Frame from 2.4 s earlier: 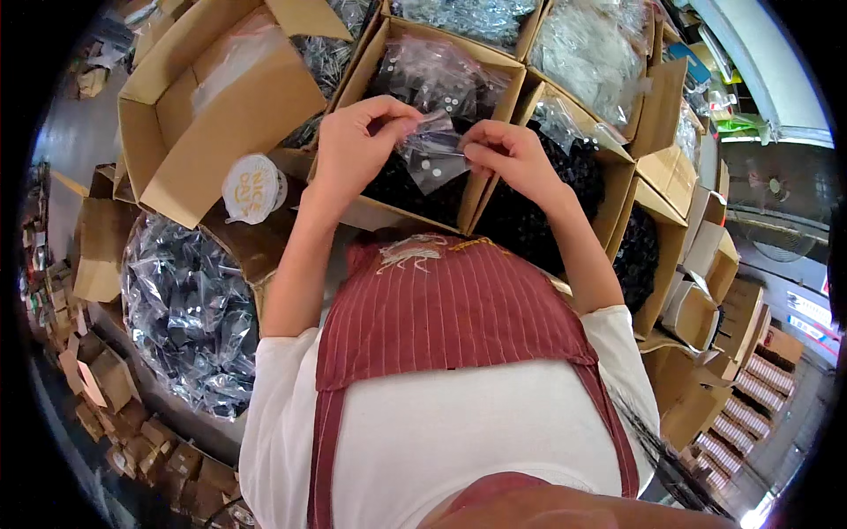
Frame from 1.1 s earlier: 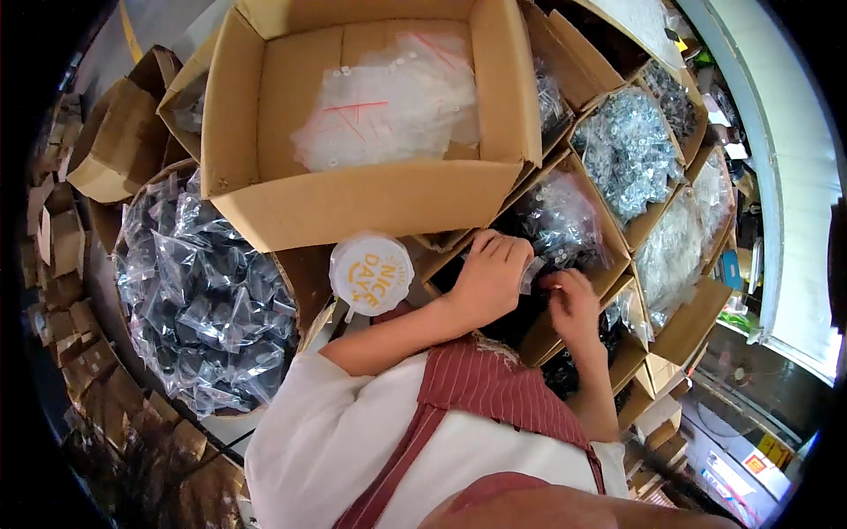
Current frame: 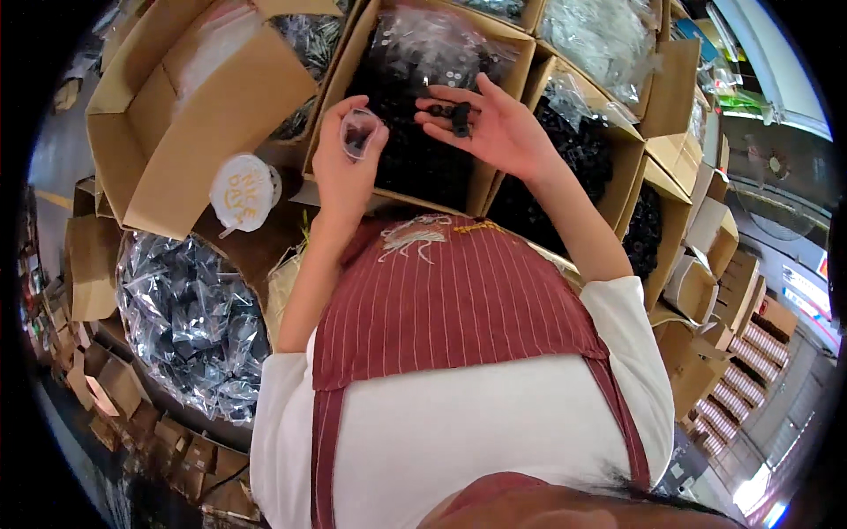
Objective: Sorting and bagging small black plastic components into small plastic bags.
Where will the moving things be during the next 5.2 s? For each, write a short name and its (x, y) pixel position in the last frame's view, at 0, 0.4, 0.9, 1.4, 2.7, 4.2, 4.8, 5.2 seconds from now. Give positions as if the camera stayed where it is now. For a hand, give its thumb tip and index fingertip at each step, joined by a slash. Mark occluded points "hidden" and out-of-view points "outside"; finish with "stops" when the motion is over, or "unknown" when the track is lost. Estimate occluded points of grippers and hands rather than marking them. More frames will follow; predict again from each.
small clear zip bag: (357, 134) (365, 138) (362, 141) (423, 130) (593, 104) hidden hidden hidden
handful of black plastic components: (454, 116) (467, 126) (460, 121) (461, 99) hidden hidden hidden hidden
small clear zip bag: hidden hidden hidden hidden hidden (185, 35) (424, 91) (431, 114)
left hand: (383, 130)/(364, 101) (392, 133)/(374, 106) (387, 135)/(371, 109) (442, 138)/(426, 107) (259, 39)/(263, 35) (199, 28)/(178, 63) (406, 126)/(421, 131) (437, 125)/(444, 128)
right hand: (483, 74)/(432, 91) (480, 112)/(437, 99) (481, 119)/(432, 97) (473, 66)/(450, 76) (624, 114)/(619, 101) (568, 125)/(559, 115) (479, 55)/(448, 56) (452, 93)/(435, 77)

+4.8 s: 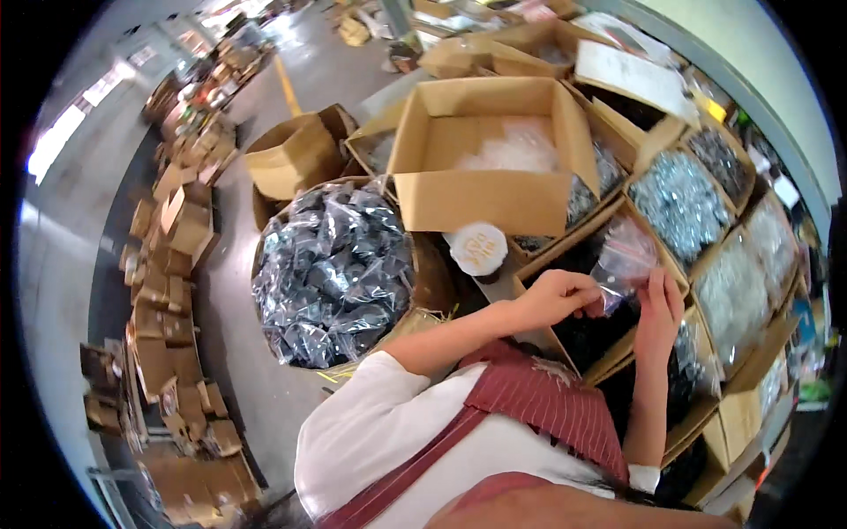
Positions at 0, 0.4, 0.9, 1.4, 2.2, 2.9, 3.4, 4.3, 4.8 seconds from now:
small clear zip bag: (617, 278) (610, 295) (593, 328) (594, 330) (593, 302) (570, 297) (555, 279) (563, 278) (563, 280)
left hand: (597, 290)/(600, 300) (608, 304)/(608, 311) (599, 301)/(604, 289) (603, 300)/(588, 295) (593, 316)/(597, 302) (568, 304)/(579, 283) (571, 295)/(576, 275) (580, 287)/(583, 269) (578, 289)/(583, 271)
right hand: (655, 273)/(639, 265) (629, 289)/(625, 274) (610, 318)/(603, 307) (601, 346)/(592, 342) (624, 333)/(607, 311) (608, 317)/(602, 302) (563, 325)/(580, 313) (624, 307)/(605, 294) (624, 306)/(605, 294)

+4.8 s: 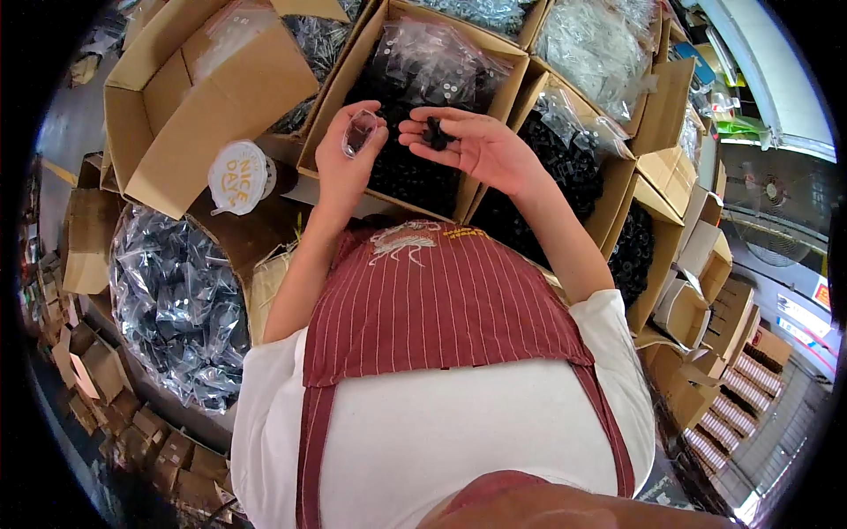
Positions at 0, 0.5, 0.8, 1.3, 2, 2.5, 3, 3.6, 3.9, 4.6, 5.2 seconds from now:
small clear zip bag: (360, 132) (359, 131) (361, 131) (357, 131) (354, 132) (355, 132) (417, 139) (423, 136) (454, 136) (558, 103) hidden
handful of black plastic components: (434, 134) (443, 130) (448, 128) (456, 124) (450, 131) (450, 131) (461, 107) hidden hidden hidden hidden
left hand: (384, 129)/(377, 107) (381, 127)/(377, 107) (383, 126)/(378, 106) (380, 125)/(376, 105) (376, 122)/(370, 103) (376, 124)/(370, 102) (441, 149)/(433, 127) (457, 155)/(454, 110) (433, 166)/(451, 145) (204, 69)/(196, 73) (223, 19)/(218, 18)
right hand: (449, 118)/(417, 116) (426, 114)/(429, 127) (414, 166)/(413, 154) (452, 101)/(427, 114) (460, 112)/(414, 88) (469, 133)/(416, 86) (465, 58)/(448, 86) (478, 119)/(464, 113) (496, 132)/(491, 121) (588, 105)/(592, 97) (540, 103)/(539, 79)

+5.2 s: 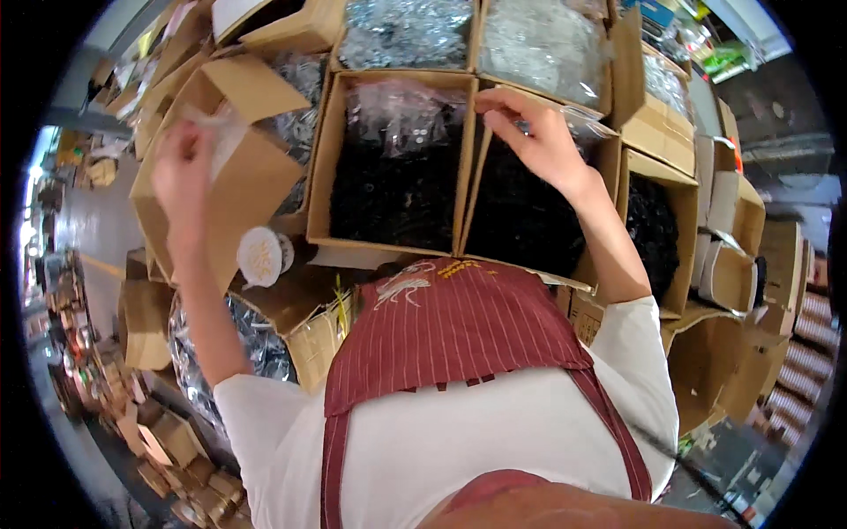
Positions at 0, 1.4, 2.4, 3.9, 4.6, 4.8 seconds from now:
small clear zip bag: (212, 132) (399, 155) (411, 210) (348, 205) stops
left hand: (207, 135)/(204, 134) (372, 182)/(361, 172) (390, 185)/(376, 195) (365, 200)/(356, 186) (370, 193)/(362, 177) (372, 193)/(363, 178)
right hand: (489, 120)/(483, 98) (426, 145)/(422, 143) (425, 225)/(410, 208) (390, 189)/(421, 188) (434, 161)/(387, 150) (441, 176)/(385, 153)

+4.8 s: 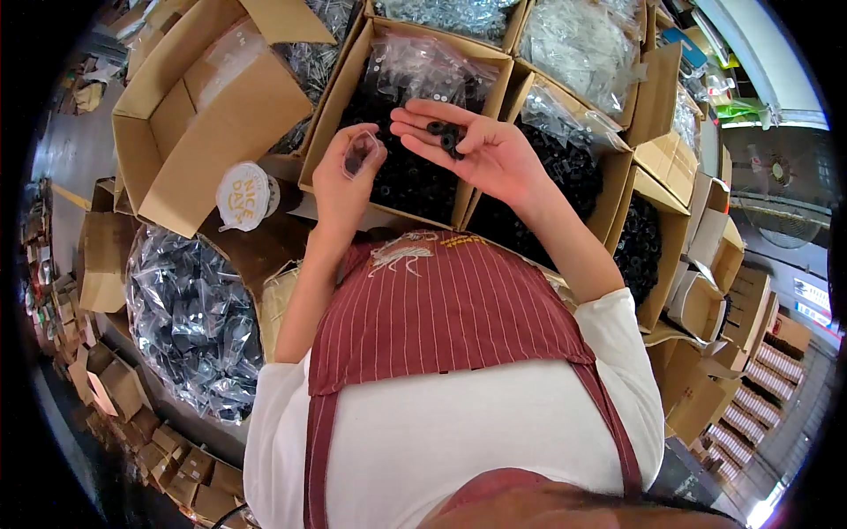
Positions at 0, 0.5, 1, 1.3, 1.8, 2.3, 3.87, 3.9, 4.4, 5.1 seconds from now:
small clear zip bag: (359, 152) (358, 155) (342, 153) (355, 157) (373, 154) (372, 156) (431, 146) (432, 146) (502, 116) (546, 112)
handful of black plastic components: (447, 136) (446, 138) (442, 132) (440, 128) (437, 122) (442, 130) hidden hidden hidden hidden
left hand: (382, 149)/(376, 130) (380, 151)/(372, 130) (360, 146)/(355, 129) (375, 154)/(371, 134) (387, 150)/(381, 133) (390, 153)/(384, 136) (454, 159)/(441, 122) (454, 161)/(442, 121) (349, 133)/(363, 111) (221, 82)/(214, 82)
right hand: (470, 145)/(413, 108) (459, 140)/(411, 109) (410, 155)/(416, 144) (418, 174)/(421, 163) (454, 84)/(409, 89) (461, 130)/(409, 85) (426, 100)/(403, 115) (426, 104)/(403, 115) (532, 119)/(529, 109) (512, 134)/(520, 105)

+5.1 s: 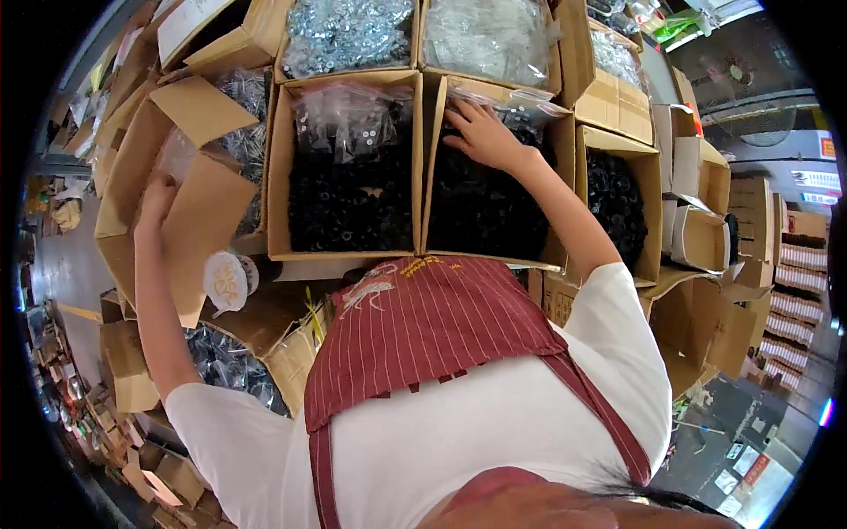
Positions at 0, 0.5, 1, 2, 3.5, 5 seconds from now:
small clear zip bag: hidden (162, 148) (336, 138) (358, 187) (276, 222) (301, 228)
left hand: (179, 185)/(174, 186) (169, 159)/(163, 161) (186, 150)/(183, 166) (321, 183)/(308, 170) (327, 207)/(310, 180) (324, 216)/(303, 194)
right hand: (449, 140)/(447, 110) (422, 131)/(411, 96) (328, 122)/(326, 124) (350, 154)/(340, 149) (389, 216)/(345, 228) (374, 164)/(341, 175)

